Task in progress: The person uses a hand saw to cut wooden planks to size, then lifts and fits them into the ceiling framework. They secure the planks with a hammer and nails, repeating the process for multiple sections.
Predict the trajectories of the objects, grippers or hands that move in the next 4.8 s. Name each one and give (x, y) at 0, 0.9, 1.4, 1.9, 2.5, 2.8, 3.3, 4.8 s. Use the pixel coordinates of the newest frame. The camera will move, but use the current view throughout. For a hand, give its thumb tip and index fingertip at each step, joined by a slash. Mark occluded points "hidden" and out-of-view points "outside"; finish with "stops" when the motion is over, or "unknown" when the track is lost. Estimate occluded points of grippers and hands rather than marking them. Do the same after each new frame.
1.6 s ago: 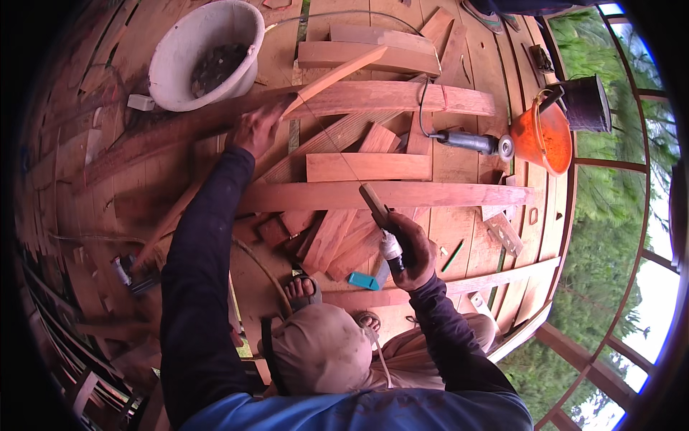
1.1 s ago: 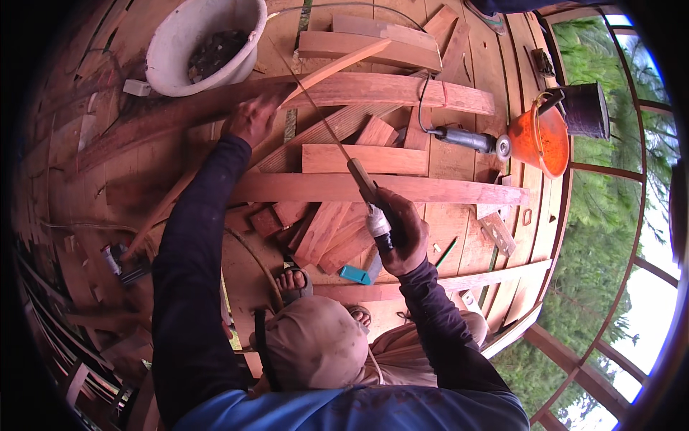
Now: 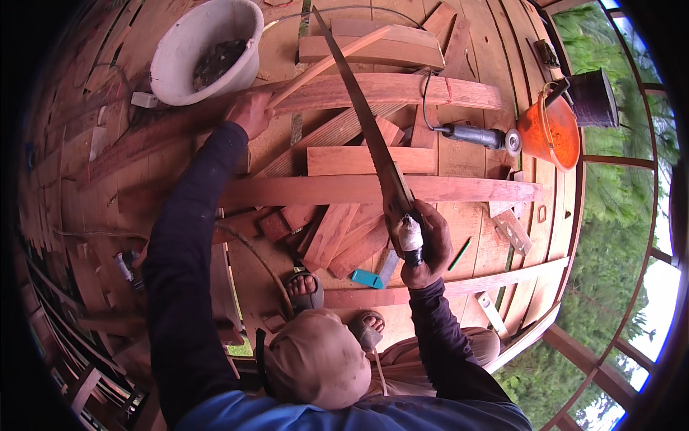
hand saw: (375, 145) (347, 147) (346, 153) (347, 153) (347, 147) (348, 146) (350, 147) (369, 176)
long wooden plank: (242, 123) (232, 137) (237, 138) (237, 138) (238, 136) (239, 140) stops
left hand: (269, 110)/(267, 100) (291, 80)/(280, 91) (295, 85)/(277, 102) (296, 84)/(277, 102) (295, 83)/(280, 90) (299, 88)/(282, 98) (297, 85)/(281, 92) (292, 101)/(278, 103)
right hand: (409, 240)/(418, 206) (375, 221)/(388, 189) (376, 224)/(386, 193) (380, 229)/(392, 198) (381, 217)/(390, 189) (383, 212)/(394, 182) (381, 203)/(391, 177) (409, 250)/(418, 223)

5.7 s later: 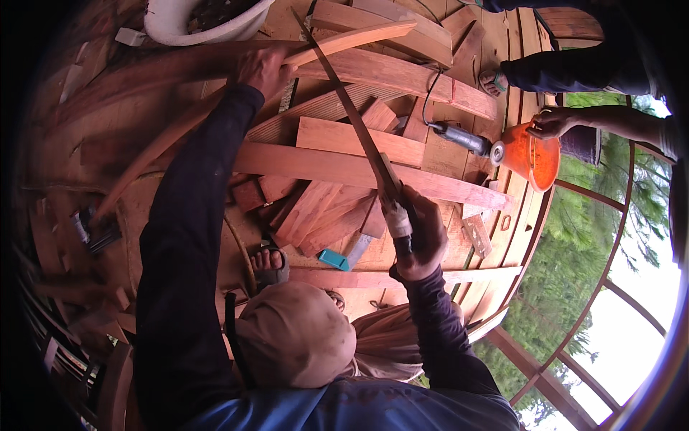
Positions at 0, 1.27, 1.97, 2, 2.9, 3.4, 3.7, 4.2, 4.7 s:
hand saw: (364, 140) (367, 147) (370, 166) (373, 174) (371, 162) (372, 165) (362, 152) (369, 173) (367, 164)
right hand: (394, 218)/(409, 189) (395, 224)/(407, 198) (396, 239)/(403, 215) (404, 261)/(408, 238) (396, 245)/(410, 222) (401, 245)/(411, 221) (387, 233)/(402, 208) (395, 254)/(407, 233) (392, 244)/(404, 220)

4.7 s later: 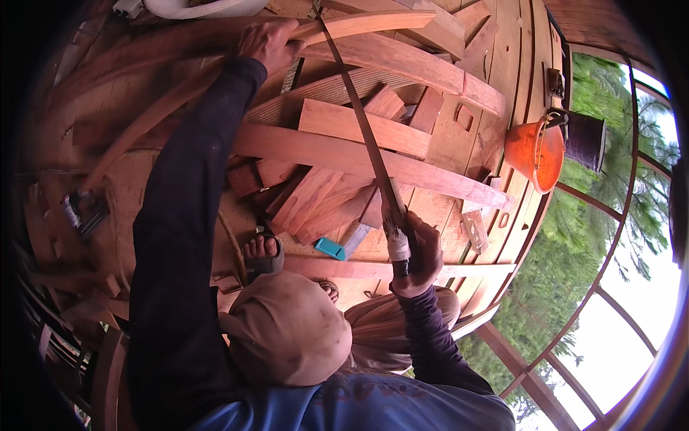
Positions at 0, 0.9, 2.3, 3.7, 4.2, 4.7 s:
hand saw: (375, 153) (370, 142) (369, 137) (363, 123) (358, 108) (350, 85)
left hand: (303, 42)/(288, 33) (300, 40)/(285, 31) (301, 42)/(289, 32) (302, 40)/(291, 29) (302, 41)/(295, 22) (305, 39)/(298, 19)
right hand: (396, 239)/(409, 214) (392, 225)/(409, 202) (389, 211)/(404, 190) (380, 191)/(395, 169) (373, 172)/(389, 149) (363, 138)/(378, 119)

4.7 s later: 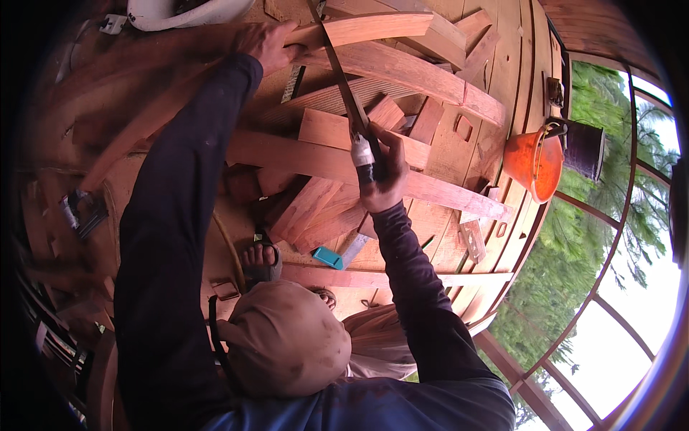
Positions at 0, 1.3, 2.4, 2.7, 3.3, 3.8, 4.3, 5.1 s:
hand saw: (347, 95) (351, 110) (364, 146) (375, 116) (378, 176) (390, 148) (392, 145) (397, 163)
long wooden plank: (213, 67) (220, 60) (232, 46) (262, 74) (230, 42) (261, 63) (274, 69) (289, 130)
left hand: (301, 47)/(293, 26) (296, 47)/(287, 34) (284, 53)/(281, 48) (303, 65)/(295, 57) (285, 44)/(277, 36) (308, 73)/(304, 62) (310, 79)/(310, 71) (349, 142)/(345, 123)
right hand: (360, 149)/(375, 129) (366, 184)/(381, 159) (373, 254)/(396, 228) (371, 216)/(397, 189) (378, 276)/(404, 252) (384, 244)/(409, 220) (385, 232)/(409, 204) (389, 234)/(410, 209)

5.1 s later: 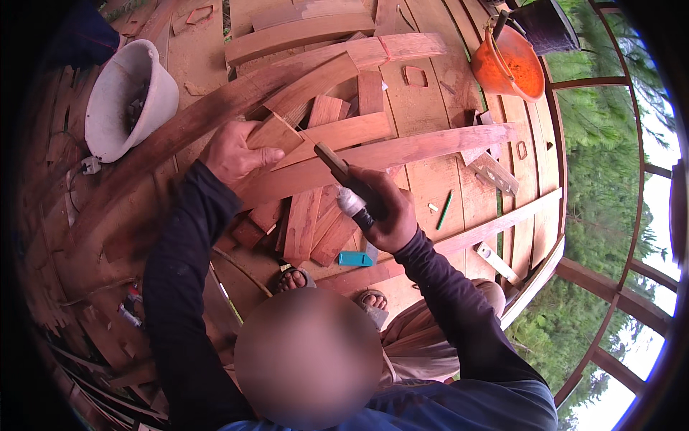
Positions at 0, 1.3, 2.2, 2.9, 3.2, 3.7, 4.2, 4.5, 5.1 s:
right hand: (351, 213)/(360, 180) outside unknown

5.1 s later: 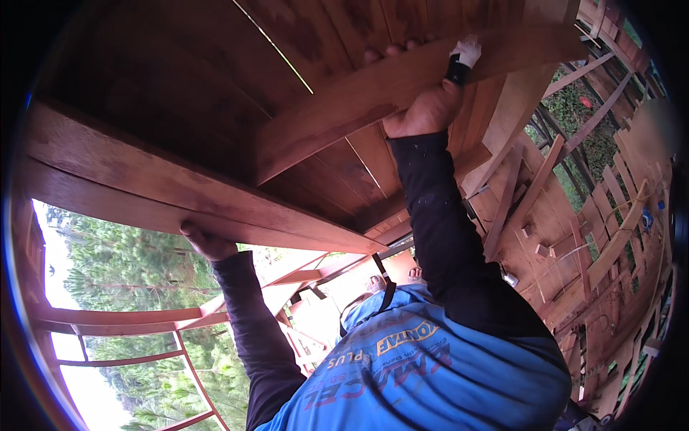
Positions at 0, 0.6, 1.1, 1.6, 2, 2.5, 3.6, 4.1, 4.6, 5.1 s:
long wooden plank: (393, 84) (424, 82) (414, 65) (413, 64) (420, 81) (413, 85) (422, 76) (418, 92) (420, 88) (411, 111)
left hand: (179, 230)/(180, 203) (180, 226)/(190, 202) (179, 219)/(188, 192) (178, 221)/(185, 193) (175, 221)/(185, 194) (180, 219)/(184, 197) (172, 220)/(182, 192) (172, 221)/(186, 191) (174, 219)/(187, 190) (174, 220)/(180, 192)
right hand: (461, 56)/(428, 38) (441, 65)/(412, 53) (428, 48)/(392, 50) (479, 37)/(455, 26) (461, 48)/(454, 44) (474, 57)/(460, 44) (463, 41)/(448, 36) (458, 69)/(443, 64) (467, 51)/(444, 57) (459, 75)/(445, 72)

